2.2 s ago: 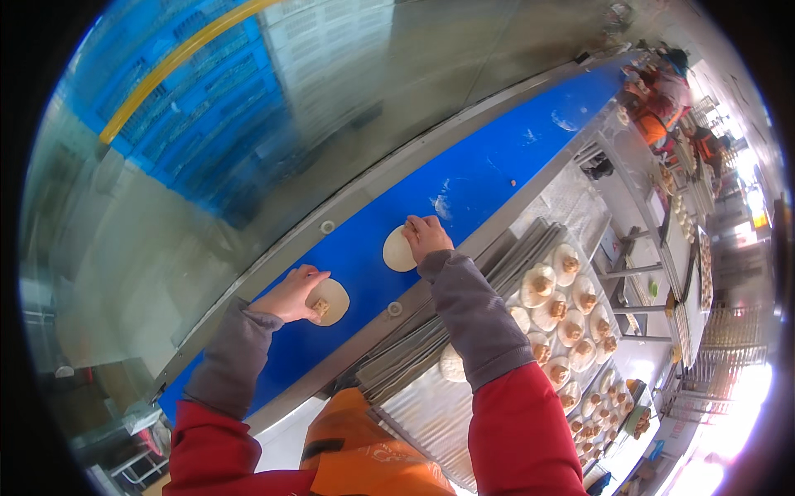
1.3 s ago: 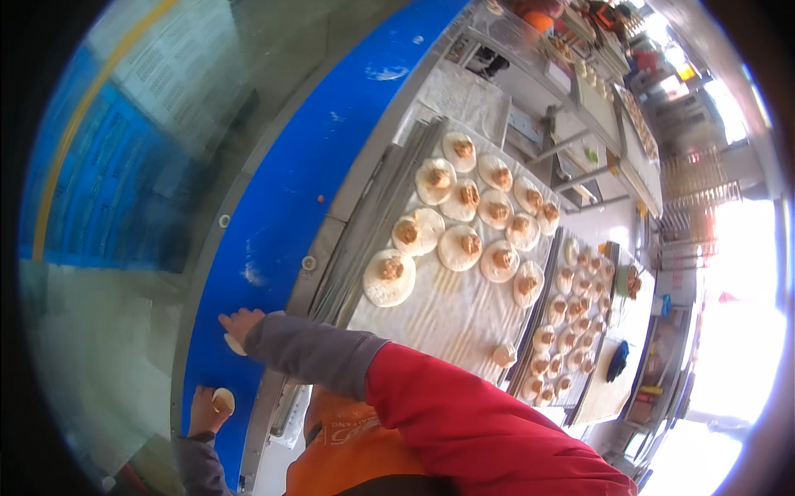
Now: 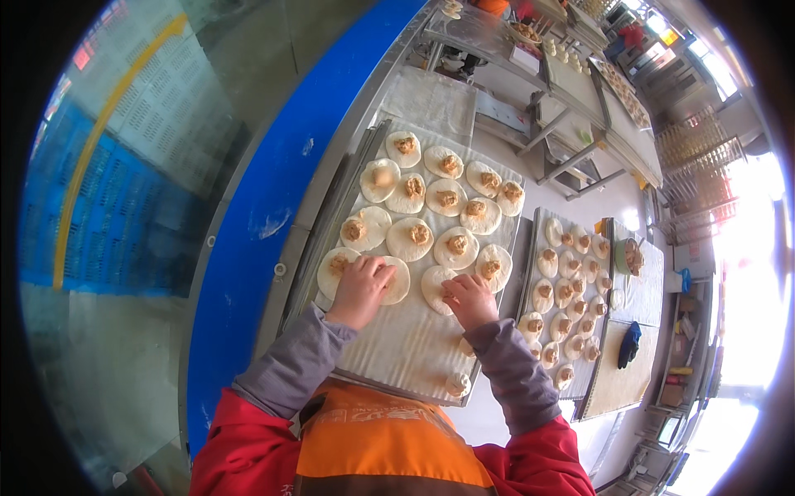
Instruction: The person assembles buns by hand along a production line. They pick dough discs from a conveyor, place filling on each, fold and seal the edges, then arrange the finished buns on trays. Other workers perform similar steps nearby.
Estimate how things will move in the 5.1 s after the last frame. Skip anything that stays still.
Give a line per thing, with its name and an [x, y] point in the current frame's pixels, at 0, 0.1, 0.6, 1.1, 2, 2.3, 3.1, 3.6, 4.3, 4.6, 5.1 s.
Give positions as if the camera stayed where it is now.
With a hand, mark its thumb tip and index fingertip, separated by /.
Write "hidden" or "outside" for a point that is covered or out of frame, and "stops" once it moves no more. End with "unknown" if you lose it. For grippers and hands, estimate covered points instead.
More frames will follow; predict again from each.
filled dough bun: [574, 348] [574, 348] [574, 348] [574, 348] [574, 348] [577, 380] [593, 408] [569, 421] [553, 429] [550, 427] [556, 423]
left hand: [388, 290]/[394, 261] [386, 292]/[393, 268] [398, 285]/[390, 274] [398, 282]/[399, 264] [549, 389]/[553, 376] [554, 371]/[555, 361] [558, 398]/[555, 387] [530, 402]/[530, 391] [526, 397]/[531, 389] [517, 398]/[523, 388] [515, 396]/[523, 388]
right hand: [447, 299]/[447, 282] [449, 298]/[451, 283] [448, 294]/[449, 280] [453, 305]/[465, 271] [556, 383]/[558, 379] [547, 378]/[552, 377] [562, 399]/[563, 397] [544, 403]/[547, 398] [533, 397]/[534, 391] [530, 404]/[531, 395] [532, 405]/[533, 398]

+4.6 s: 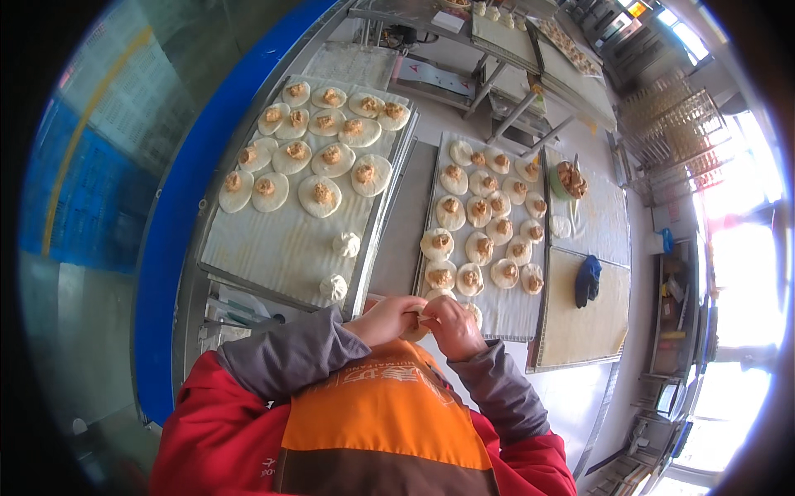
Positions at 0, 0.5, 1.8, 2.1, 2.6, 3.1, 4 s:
filled dough bun: [416, 322] [425, 319] [432, 314] [433, 312] [428, 308] [422, 308] [448, 337]
left hand: [417, 317]/[427, 307] [420, 318]/[430, 309] [430, 285]/[440, 301] [433, 286]/[445, 293] [422, 272]/[440, 301] [425, 289]/[433, 290] [442, 316]/[446, 334]
right hand: [427, 320]/[425, 307] [430, 321]/[428, 311] [440, 316]/[439, 305] [443, 314]/[445, 308] [439, 312]/[442, 305] [436, 305]/[438, 301] [448, 346]/[453, 340]

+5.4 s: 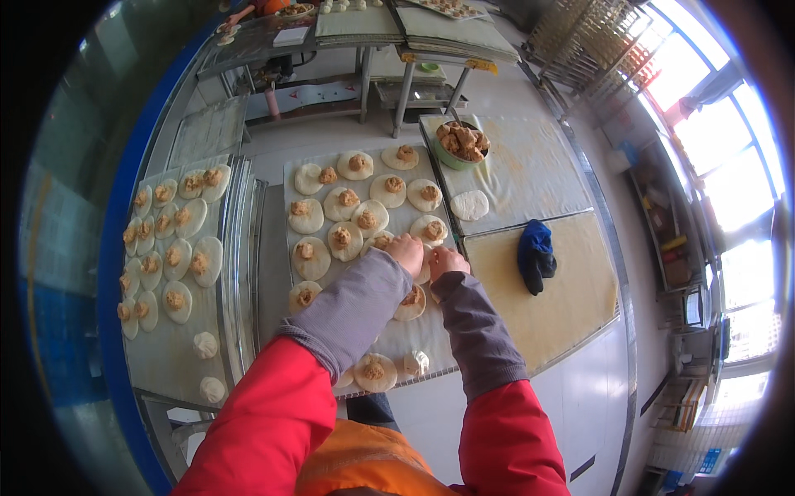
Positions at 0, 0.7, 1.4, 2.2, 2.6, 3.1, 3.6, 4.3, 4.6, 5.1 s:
filled dough bun: [424, 263] [408, 281] [338, 399] [266, 387] [239, 399] [258, 388] [275, 393] [271, 391] [262, 397] [266, 404]
left hand: [413, 256]/[411, 249] [412, 279]/[414, 264] [349, 399]/[349, 376] [277, 368]/[292, 352] [264, 377]/[276, 379] [283, 377]/[291, 356] [297, 386]/[308, 363] [279, 357]/[307, 364] [275, 359]/[300, 369] [266, 368]/[296, 380]
right hand: [432, 261]/[437, 253] [432, 285]/[427, 270] [360, 391]/[357, 384] [298, 356]/[303, 350] [262, 382]/[257, 372] [269, 387]/[266, 377] [293, 386]/[292, 383] [289, 386]/[284, 379] [282, 392]/[273, 384] [289, 395]/[287, 387]

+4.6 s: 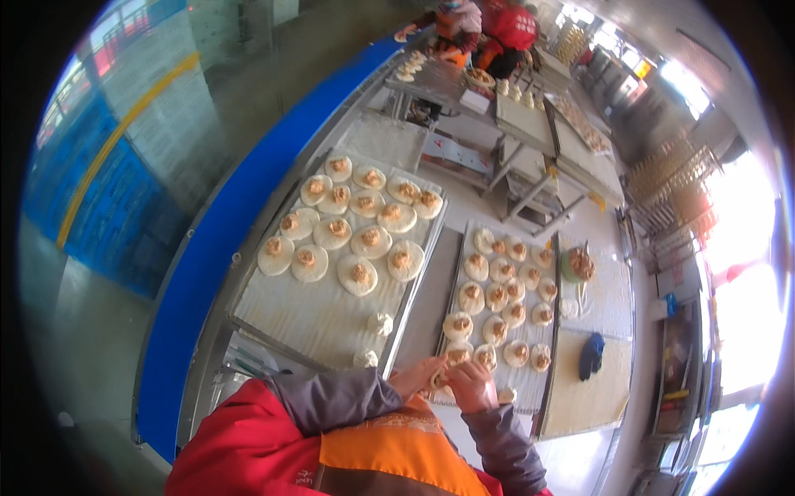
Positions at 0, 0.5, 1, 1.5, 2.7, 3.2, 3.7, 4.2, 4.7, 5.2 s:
filled dough bun: [440, 379] [444, 385] [446, 387] [434, 385] [480, 418] [532, 400] [534, 403] [534, 403] [534, 403] hidden
left hand: [443, 357]/[449, 370] [445, 360]/[452, 376] [448, 369]/[452, 376] [438, 363]/[441, 374] [477, 392]/[485, 407] [455, 378]/[457, 382] [481, 395]/[477, 392] [481, 385]/[479, 379] [480, 391]/[482, 381] [487, 382]/[490, 365]
right hand: [450, 380]/[450, 373] [452, 384]/[457, 378] [450, 389]/[455, 382] [444, 383]/[446, 378] [470, 427]/[485, 404] [521, 403]/[537, 390] [485, 387]/[486, 385] [485, 386]/[487, 386] [489, 387]/[490, 382] [518, 365]/[516, 359]

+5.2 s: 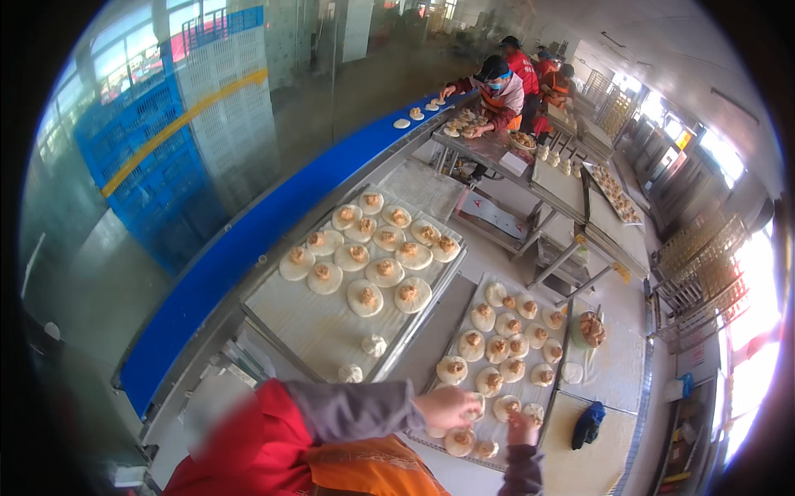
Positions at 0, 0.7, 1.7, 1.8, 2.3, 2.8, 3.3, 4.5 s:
oval dough disc: [401, 124] [401, 124] [401, 124] [401, 124] [401, 124] [258, 205] [237, 227] [280, 292]
dough disc with filling: [416, 114] [416, 114] [416, 114] [416, 114] [309, 161] [276, 174] [261, 205] [344, 320]
dough disc with filling: [432, 107] [432, 107] [432, 107] [432, 107] [432, 107] [432, 107] [432, 107] [237, 259]
left hand: [466, 425]/[474, 409] [285, 196]/[288, 198] [339, 168]/[337, 164] [340, 166]/[338, 162] [330, 177]/[331, 173] [275, 228]/[273, 221] [235, 268]/[233, 259] [240, 255]/[235, 244]
right hand: [507, 421]/[506, 415] [442, 291]/[441, 284] [361, 200]/[359, 199] [363, 196]/[359, 195] [341, 176]/[335, 173] [307, 205]/[304, 199] [265, 238]/[272, 229] [273, 237]/[266, 227]

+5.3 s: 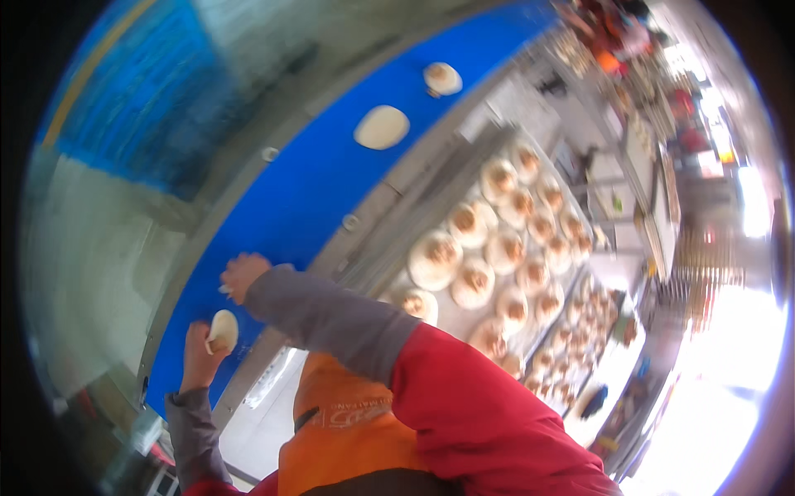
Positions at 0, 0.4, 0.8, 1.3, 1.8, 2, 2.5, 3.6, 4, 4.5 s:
dough disc with filling: [222, 332] [372, 388] [395, 333] [389, 329] [389, 329] [389, 329] [389, 329] [389, 329] [389, 329] hidden
dough disc with filling: [230, 288] [444, 382] [457, 331] [459, 330] [459, 330] [459, 330] [459, 330] [459, 330] [459, 330] hidden
plain dough disc: [381, 126] [381, 126] [381, 126] [381, 126] [211, 342] [202, 363] [182, 401] [504, 419] [588, 385] hidden
dough disc with filling: [442, 79] [442, 79] [442, 79] [301, 203] [257, 270] [234, 302] [493, 362] [458, 368] [458, 368] hidden
small lump of filling: [434, 93] [434, 93] [434, 93] [306, 211] [202, 356] [189, 374] [177, 411] [507, 401] [527, 391] hidden
left hand: [221, 350]/[209, 330] [353, 410]/[358, 361] [390, 354]/[413, 319] [308, 242]/[302, 222] [219, 354]/[215, 349] [210, 371]/[196, 361] [176, 397]/[168, 395] [518, 416]/[531, 406] [553, 385]/[551, 393] [588, 406]/[608, 388]
right hand: [236, 302]/[228, 284] [437, 396]/[433, 370] [459, 327]/[459, 300] [318, 202]/[307, 191] [279, 261]/[275, 241] [248, 302]/[238, 286] [481, 372]/[482, 339] [502, 420]/[498, 406] [600, 393]/[600, 387] [588, 390]/[584, 381]

